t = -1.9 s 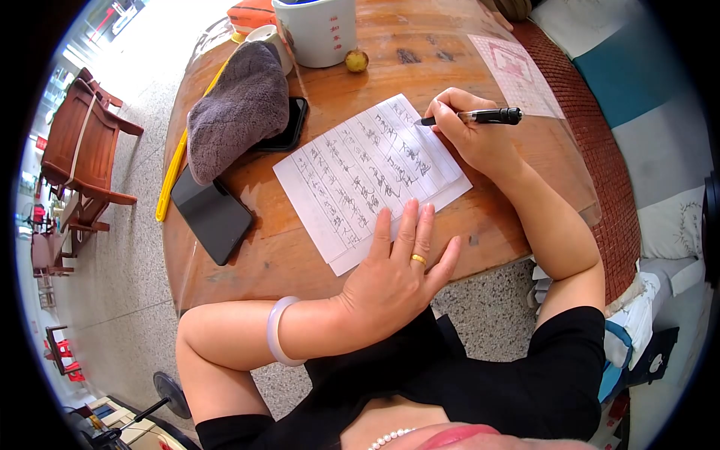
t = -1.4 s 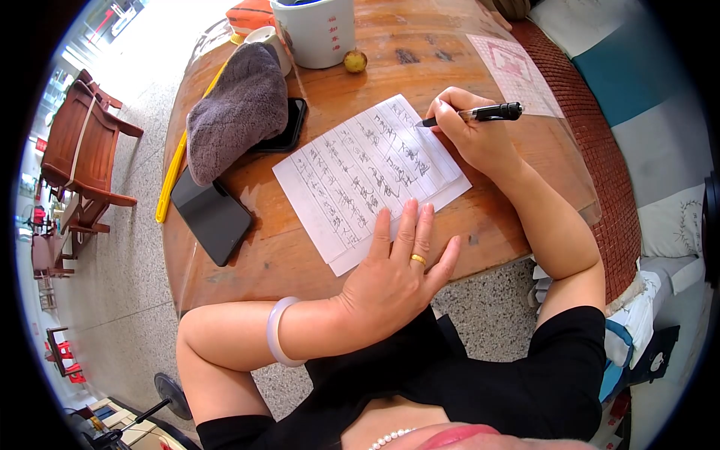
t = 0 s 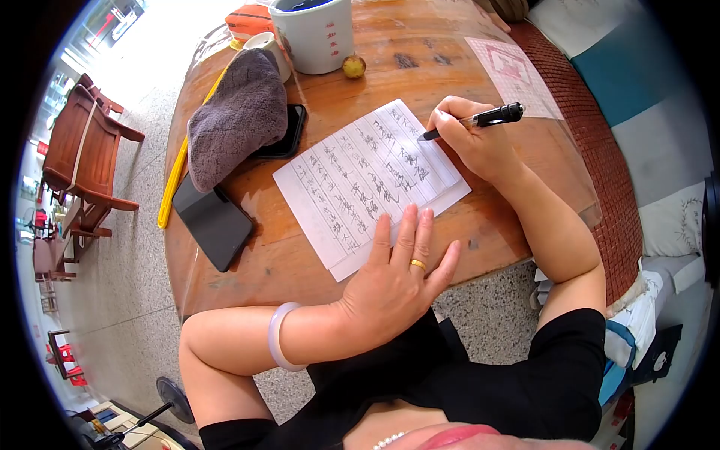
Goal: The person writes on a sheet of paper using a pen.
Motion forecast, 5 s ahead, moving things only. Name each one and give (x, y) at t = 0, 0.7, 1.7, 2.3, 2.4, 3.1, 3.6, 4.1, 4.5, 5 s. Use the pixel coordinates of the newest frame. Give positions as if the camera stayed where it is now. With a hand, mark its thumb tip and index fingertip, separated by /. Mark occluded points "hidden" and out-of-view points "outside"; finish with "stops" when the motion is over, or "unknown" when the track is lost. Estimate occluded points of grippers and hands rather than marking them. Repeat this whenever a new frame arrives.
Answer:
black pen: (471, 123) (473, 121) (472, 119) (473, 121) (472, 118) (492, 113) (486, 113) (486, 123) (479, 127) (475, 132)
right hand: (438, 116)/(437, 127) (439, 115)/(441, 126) (437, 113)/(439, 126) (441, 115)/(444, 129) (441, 112)/(444, 128) (454, 101)/(452, 120) (452, 101)/(445, 112) (453, 105)/(446, 124) (448, 114)/(440, 130) (445, 120)/(440, 133)

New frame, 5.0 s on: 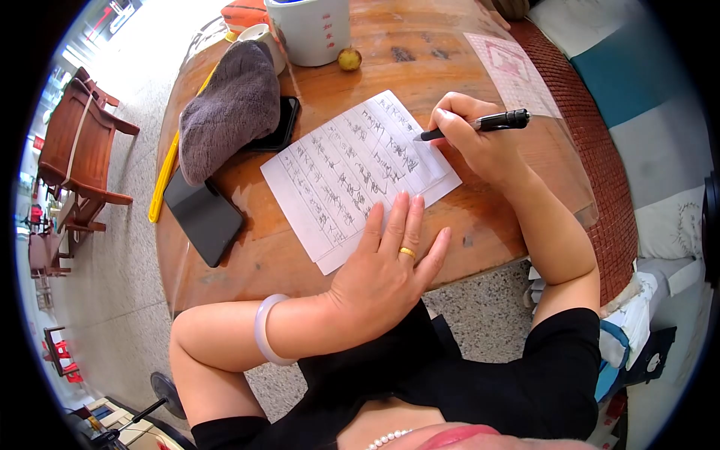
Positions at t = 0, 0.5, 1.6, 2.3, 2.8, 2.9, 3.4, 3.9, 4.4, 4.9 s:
black pen: (472, 127) (473, 121) (472, 121) (487, 132) (478, 102) (468, 102) (438, 91) (380, 78) stops
right hand: (442, 114)/(437, 127) (440, 109)/(439, 123) (440, 108)/(440, 124) (449, 122)/(449, 140) (448, 90)/(445, 86) (445, 96)/(443, 80) (435, 93)/(439, 66) (436, 103)/(430, 96) (432, 109)/(427, 104) (442, 99)/(439, 89)

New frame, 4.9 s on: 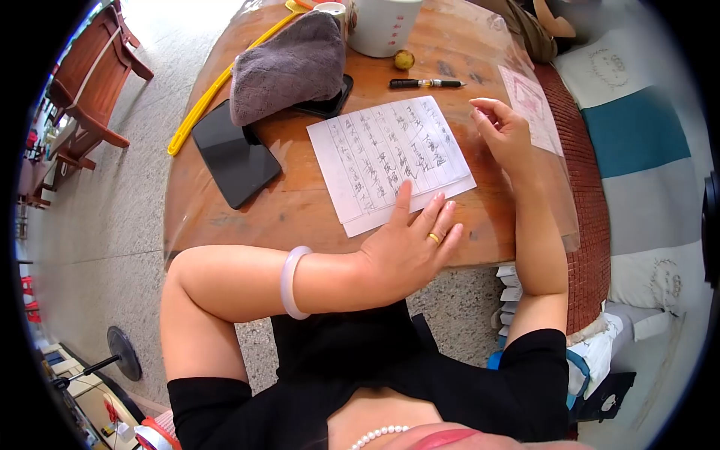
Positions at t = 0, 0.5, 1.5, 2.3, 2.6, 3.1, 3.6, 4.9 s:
black pen: (428, 83) (420, 80) (444, 134) (436, 132) (435, 132) (438, 132) stops
right hand: (475, 115)/(473, 107) (449, 81)/(438, 70) (419, 116)/(411, 125) (407, 119)/(408, 124) (407, 119)/(408, 124) (410, 119)/(409, 126) (411, 116)/(410, 124) (416, 117)/(414, 126)

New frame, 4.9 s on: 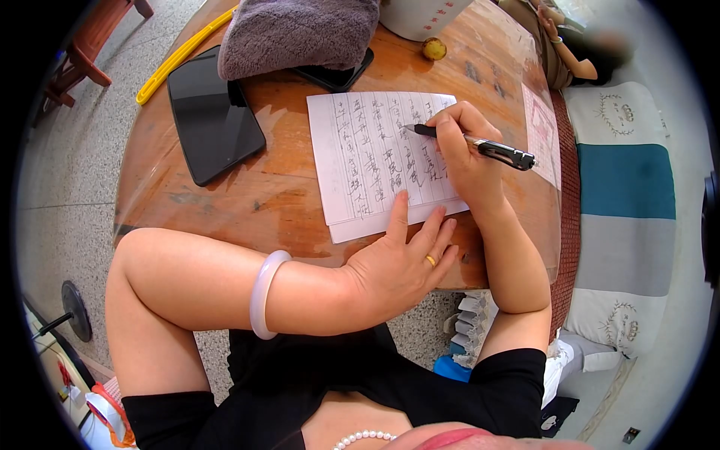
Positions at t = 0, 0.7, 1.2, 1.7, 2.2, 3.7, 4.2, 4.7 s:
black pen: (471, 143) (487, 141) (477, 143) (465, 142) (458, 137) (460, 136) stops
right hand: (442, 118)/(436, 127) (456, 112)/(453, 131) (453, 116)/(445, 120) (443, 120)/(438, 117) (435, 118)/(429, 114) (438, 114)/(431, 117) stops

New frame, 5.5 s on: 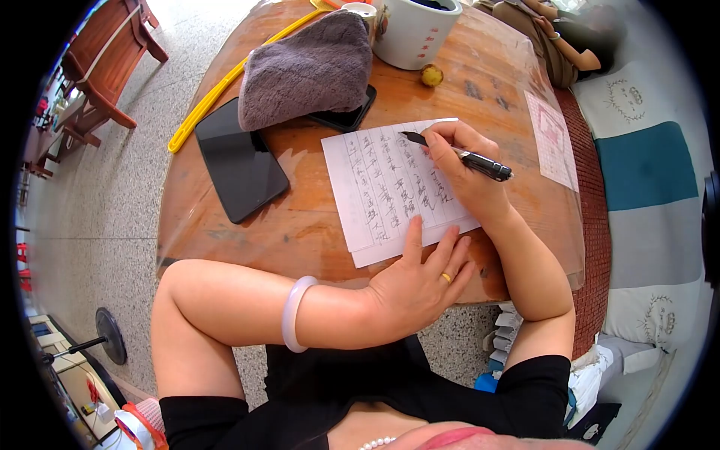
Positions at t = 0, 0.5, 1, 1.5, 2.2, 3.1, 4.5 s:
black pen: (457, 153) (456, 151) (459, 152) (457, 157) (461, 152) (496, 147) (472, 144)
right hand: (431, 137)/(428, 134) (431, 136)/(428, 132) (428, 142)/(429, 138) (431, 141)/(430, 140) (437, 137)/(432, 136) (475, 119)/(463, 126) (442, 129)/(443, 130)

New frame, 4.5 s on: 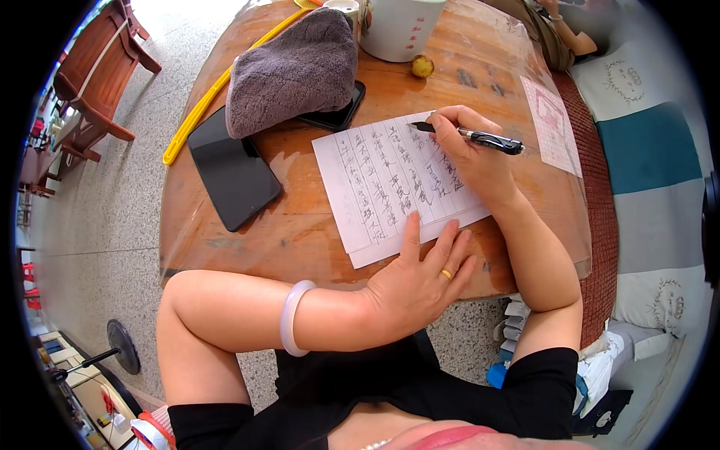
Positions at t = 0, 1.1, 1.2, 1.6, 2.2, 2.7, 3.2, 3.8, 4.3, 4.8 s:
black pen: (467, 135) (469, 139) (470, 137) (471, 138) (472, 140) (484, 138) (474, 142) stops
right hand: (435, 121)/(436, 122) (438, 125)/(438, 128) (440, 123)/(439, 126) (441, 123)/(440, 128) (441, 125)/(439, 131) (457, 119)/(449, 130) (442, 126)/(440, 132) stops

